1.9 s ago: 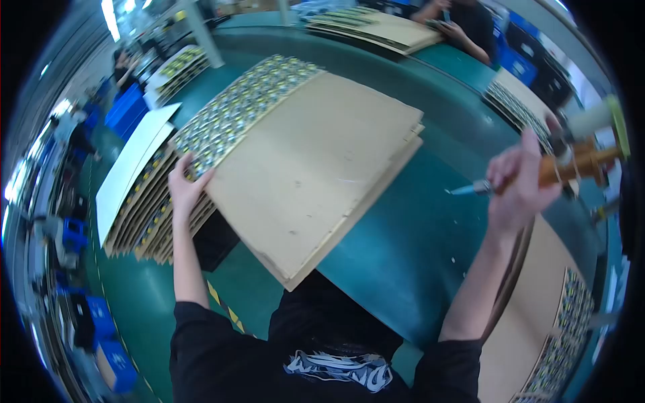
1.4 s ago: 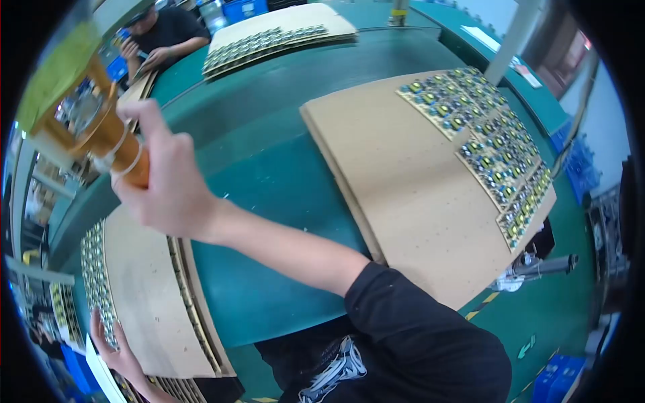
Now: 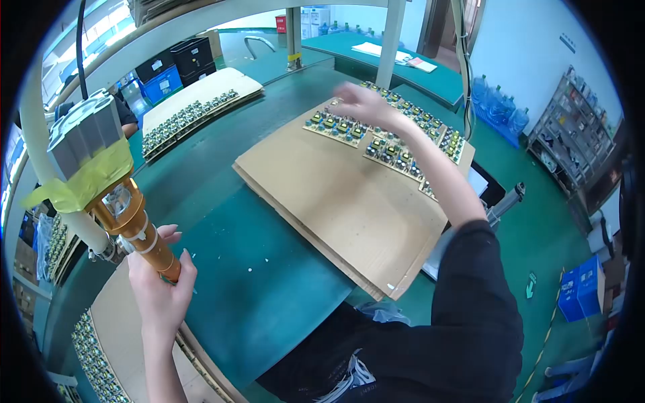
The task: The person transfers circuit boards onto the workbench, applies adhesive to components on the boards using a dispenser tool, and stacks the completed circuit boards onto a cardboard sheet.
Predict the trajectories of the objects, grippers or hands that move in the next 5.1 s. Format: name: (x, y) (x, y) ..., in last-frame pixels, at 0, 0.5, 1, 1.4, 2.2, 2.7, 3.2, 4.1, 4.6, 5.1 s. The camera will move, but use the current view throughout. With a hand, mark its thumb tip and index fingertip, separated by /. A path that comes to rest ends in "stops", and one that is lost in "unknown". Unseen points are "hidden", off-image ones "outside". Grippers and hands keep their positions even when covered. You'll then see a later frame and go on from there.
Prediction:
orange adhesive dispenser with blue nozzle: (126, 217) (141, 198) (135, 203) (141, 205) (189, 203) (228, 192) (239, 218) (285, 220) (294, 234) (283, 232)
circuit board panel with four yellow transformers: (394, 158) (367, 172) (407, 131) (401, 135) (331, 121) (329, 118) (246, 145) (205, 287) (233, 323) (214, 316)
circuit board panel with four yellow transformers: (404, 134) (404, 134) (401, 141) (398, 145) (331, 130) (332, 129) (254, 154) (224, 290) (197, 272) (197, 272)
circuit board panel with four yellow transformers: (335, 127) (335, 127) (335, 127) (335, 127) (329, 137) (331, 136) (255, 163) (178, 246) stops
left hand: (182, 256)/(171, 230) (204, 234)/(194, 209) (200, 236)/(189, 213) (203, 237)/(191, 212) (228, 249)/(213, 231) (240, 274)/(217, 254) (250, 288)/(224, 260) (287, 293)/(264, 278) (293, 297)/(271, 285) (279, 305)/(252, 285)
right hand: (331, 111)/(336, 96) (365, 191)/(367, 159) (396, 142)/(400, 110) (393, 150)/(400, 117) (333, 141)/(329, 101) (330, 140)/(330, 98) (272, 156)/(250, 124) (232, 281)/(191, 270) (270, 311)/(227, 299) (234, 226)/(204, 206)

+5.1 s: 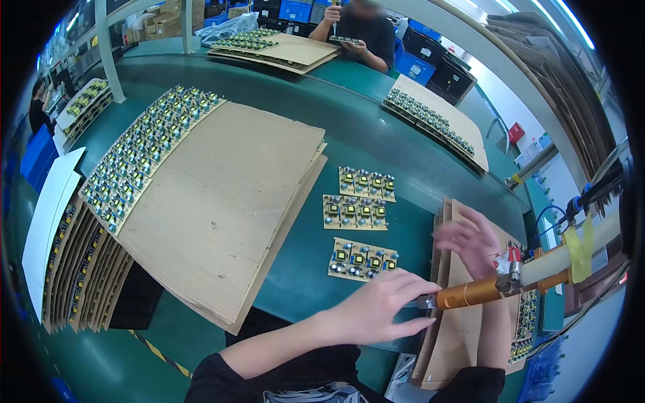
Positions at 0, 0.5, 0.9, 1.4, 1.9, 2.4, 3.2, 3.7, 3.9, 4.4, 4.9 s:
orange adhesive dispenser with blue nozzle: (491, 289) (500, 240) (475, 155) (473, 155) (474, 162) (465, 172) (470, 167) (475, 166) (474, 168) (469, 178) (468, 188)
circuit board panel with four yellow transformers: (363, 261) (347, 269) (331, 270) (317, 261) (329, 240) (321, 249) (334, 282) (336, 282) (331, 281) (347, 224) (359, 231)
left hand: (419, 315)/(426, 286) (335, 293)/(331, 261) (324, 295)/(313, 260) (320, 288)/(302, 247) (328, 268)/(302, 228) (317, 273)/(296, 239) (339, 304)/(336, 278) (330, 303)/(315, 266) (321, 307)/(312, 269) (340, 250)/(310, 211) (349, 260)/(329, 219)
right hand: (462, 246)/(453, 209) (468, 215)/(471, 191) (441, 123)/(444, 117) (444, 125)/(449, 127) (445, 133)/(445, 125) (435, 139)/(429, 129) (442, 135)/(441, 126) (442, 137)/(439, 127) (439, 138)/(436, 127) (431, 145)/(436, 128) (426, 151)/(436, 131)

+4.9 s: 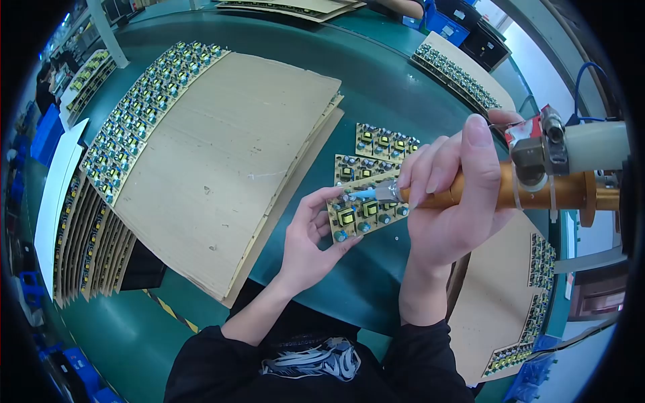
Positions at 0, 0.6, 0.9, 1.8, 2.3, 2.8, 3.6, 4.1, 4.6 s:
orange adhesive dispenser with blue nozzle: (524, 189) (525, 189) (524, 186) (524, 175) (524, 186) (522, 184) (526, 180) (526, 171) (524, 166)
circuit board panel with four yellow transformers: (373, 206) (375, 206) (370, 207) (356, 209) (360, 209) (359, 209) (342, 216) (336, 215) (330, 221)
right hand: (475, 122)/(487, 95) (473, 124)/(485, 94) (473, 123)/(486, 95) (480, 114)/(493, 88) (476, 118)/(488, 92) (477, 117)/(487, 87) (481, 113)/(490, 90) (487, 111)/(494, 84) (489, 110)/(493, 88)

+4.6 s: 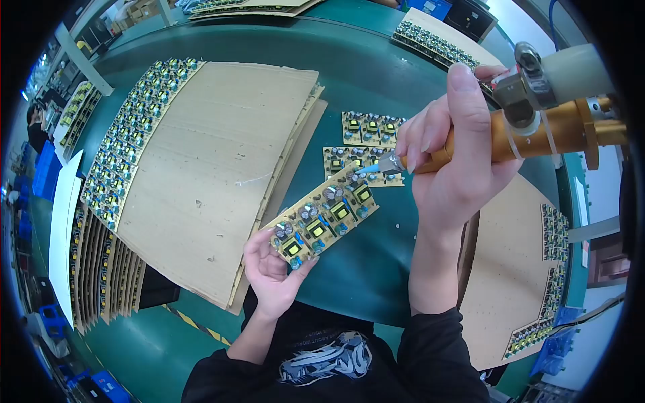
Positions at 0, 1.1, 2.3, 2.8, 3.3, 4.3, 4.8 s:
orange adhesive dispenser with blue nozzle: (519, 134) (525, 172) (524, 170) (527, 158) (527, 164) (525, 144) (526, 143)
circuit board panel with four yellow transformers: (322, 219) (366, 187) (365, 185) (350, 192) (347, 193) (340, 194) (332, 200)
left hand: (312, 263)/(270, 224) (358, 226)/(323, 175) (357, 222)/(322, 173) (339, 235)/(301, 187) unknown
right hand: (464, 71)/(468, 47) (447, 96)/(452, 62) (449, 95)/(453, 61) (458, 86)/(451, 66) (465, 92)/(454, 72) (470, 85)/(461, 68) (464, 73)/(462, 55)

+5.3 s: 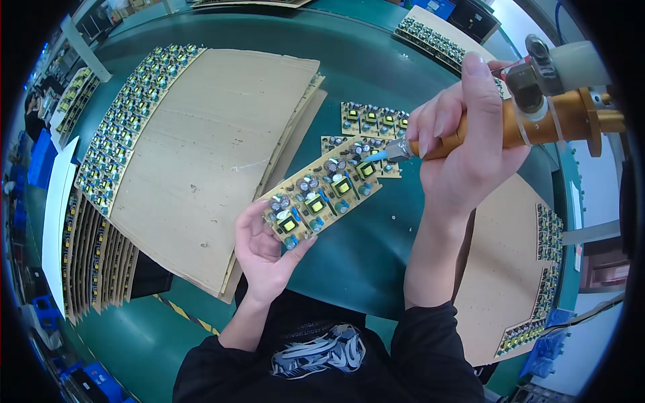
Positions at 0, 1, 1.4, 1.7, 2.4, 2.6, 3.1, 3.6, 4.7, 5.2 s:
orange adhesive dispenser with blue nozzle: (526, 122) (529, 147) (531, 154) (532, 155) (529, 150) (531, 146) (529, 142) (529, 140) (527, 131) (525, 129)
circuit board panel with four yellow transformers: (322, 193) (352, 157) (358, 151) (360, 148) (353, 155) (352, 157) (349, 155) hidden hidden hidden
left hand: (311, 239)/(266, 195) (347, 196)/(308, 146) (355, 189)/(316, 135) (358, 187)/(317, 131) unknown
right hand: (474, 57)/(472, 51) (462, 73)/(461, 55) (461, 80)/(456, 59) (459, 80)/(458, 54) (461, 76)/(460, 47) (465, 71)/(467, 44) (464, 77)/(467, 51) (468, 73)/(469, 45) (472, 65)/(469, 51) (469, 68)/(469, 41)

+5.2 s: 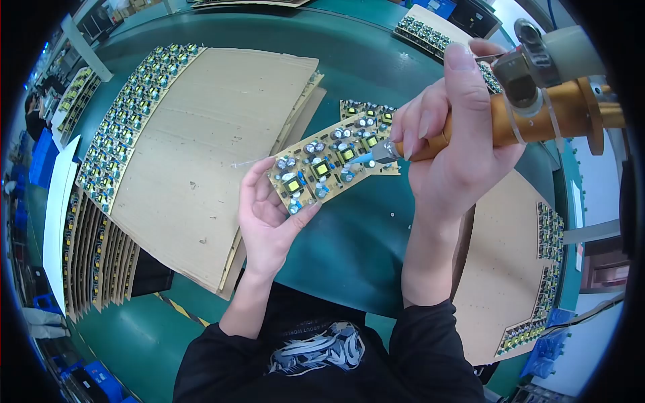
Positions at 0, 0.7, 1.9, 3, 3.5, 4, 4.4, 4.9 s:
orange adhesive dispenser with blue nozzle: (521, 118) (519, 112) (518, 107) (510, 99) (510, 99) (517, 97) stops
circuit board panel with four yellow transformers: hidden (315, 165) (328, 211) (267, 229) (162, 99) (200, 64) stops
right hand: (461, 57)/(462, 32) (467, 51)/(465, 44) (456, 50)/(468, 24) (480, 57)/(474, 65) (472, 55)/(480, 38) (480, 53)/(475, 68) stops

